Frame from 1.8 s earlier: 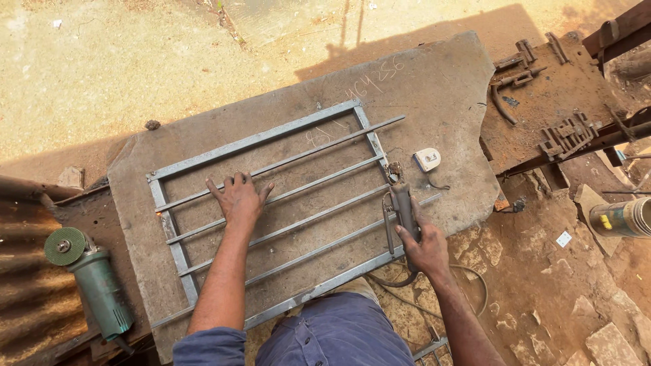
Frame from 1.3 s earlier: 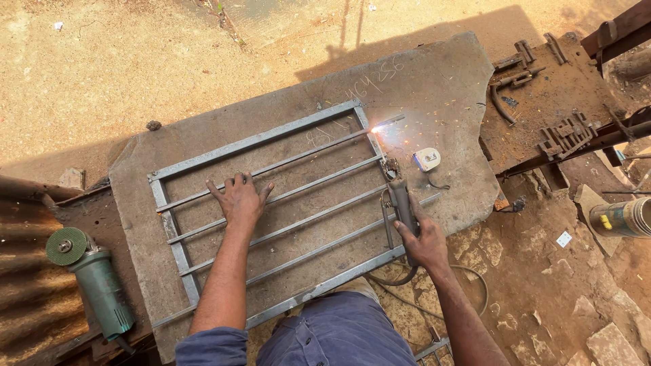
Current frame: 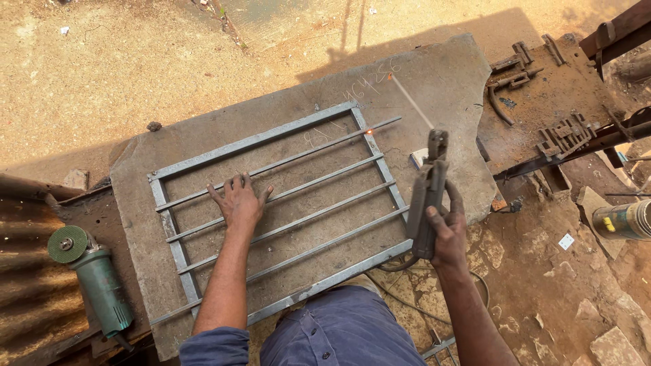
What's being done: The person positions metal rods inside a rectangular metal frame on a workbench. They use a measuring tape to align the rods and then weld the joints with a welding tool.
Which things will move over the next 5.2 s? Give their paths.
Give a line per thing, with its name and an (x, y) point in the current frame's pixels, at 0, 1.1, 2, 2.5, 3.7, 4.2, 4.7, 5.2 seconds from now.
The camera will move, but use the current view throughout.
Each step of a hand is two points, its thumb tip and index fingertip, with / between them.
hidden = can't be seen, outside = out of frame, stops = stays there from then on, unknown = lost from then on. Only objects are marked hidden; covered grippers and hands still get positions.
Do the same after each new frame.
welding electrode holder: (431, 193) (233, 240) (227, 256) (227, 258) (372, 240) (399, 242) (397, 237) (397, 235)
left hand: (271, 188)/(245, 173) (264, 220)/(237, 207) (267, 222)/(239, 209) (271, 214)/(244, 205) (277, 220)/(252, 212) (268, 217)/(243, 205) stops
right hand: (426, 209)/(443, 178) (278, 265)/(230, 231) (270, 270)/(225, 252) (269, 270)/(222, 254) (367, 262)/(380, 225) (390, 256)/(401, 240) (388, 252)/(404, 235) (389, 252)/(409, 226)

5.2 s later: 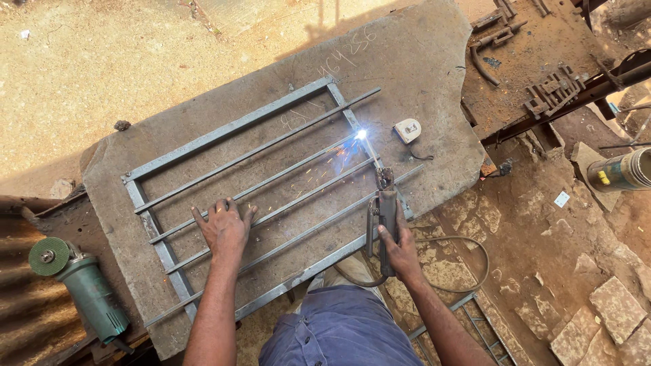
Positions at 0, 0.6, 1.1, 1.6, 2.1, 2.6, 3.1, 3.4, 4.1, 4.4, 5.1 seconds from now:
welding electrode holder: (387, 211) (404, 242) (400, 246) (398, 250) (394, 254) (396, 246) (357, 259) (294, 293) (229, 317) (222, 319) (214, 318)
left hand: (255, 210)/(230, 203) (260, 225)/(228, 207) (277, 239)/(252, 218) (279, 241)/(251, 221) (278, 242)/(252, 222) (279, 244)/(251, 222) (285, 245)/(250, 223) (288, 244)/(252, 221) (285, 248)/(245, 224) (285, 247)/(245, 223) (288, 244)/(248, 219)
right hand: (380, 229)/(399, 200) (394, 260)/(408, 239) (395, 268)/(416, 241) (388, 270)/(411, 241) (386, 270)/(407, 241) (390, 263)/(408, 236) (358, 284)/(370, 244) (315, 315)/(300, 279) (253, 328)/(230, 301) (243, 329)/(220, 301) (234, 333)/(217, 299)

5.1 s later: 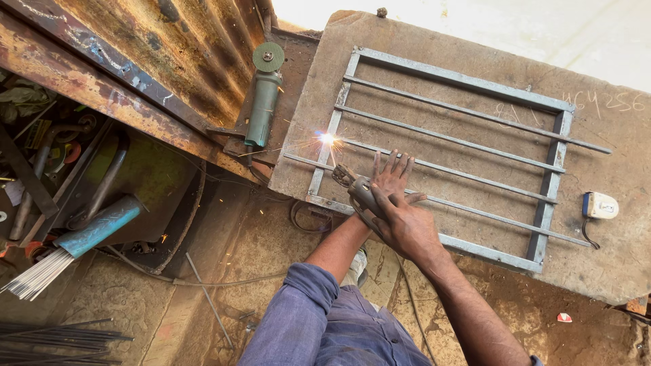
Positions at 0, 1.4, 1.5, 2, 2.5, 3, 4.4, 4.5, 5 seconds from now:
welding electrode holder: (364, 195) (519, 335) (523, 329) (525, 316) (526, 315) (529, 315) (375, 234) (367, 229) (363, 218)
left hand: (424, 202)/(409, 158) (428, 221)/(432, 182) (426, 224)/(431, 185) (420, 226)/(424, 186) (421, 229)/(425, 187) (420, 229)/(425, 188) (437, 231)/(429, 182) (435, 230)/(429, 181) (431, 220)/(429, 180)
right hand: (369, 218)/(376, 185) (492, 327)/(516, 323) (494, 322)/(509, 318) (497, 314)/(530, 314) (496, 311)/(532, 312) (499, 310)/(537, 310) (389, 255)/(382, 220) (379, 248)/(374, 214) (373, 234)/(369, 205)

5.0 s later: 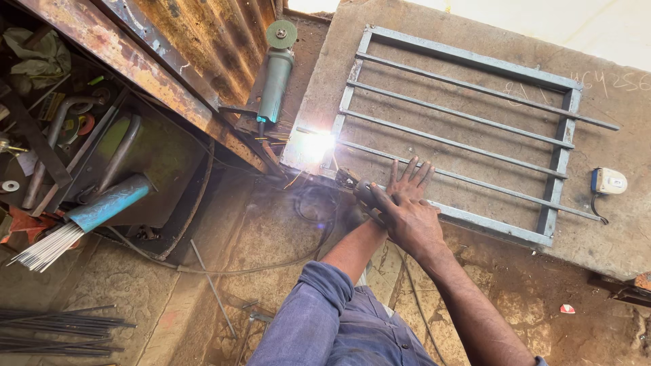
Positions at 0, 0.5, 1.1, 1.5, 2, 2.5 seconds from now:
welding electrode holder: (367, 195) (370, 196) (463, 210) outside outside outside
left hand: (433, 206)/(432, 166) (439, 215)/(431, 168) (426, 210)/(421, 176) (428, 233)/(431, 180) (429, 237)/(431, 190) (633, 293)/(596, 251)
right hand: (376, 215)/(372, 186) (371, 211)/(371, 183) (447, 231)/(456, 194) outside outside (599, 317)/(597, 279)

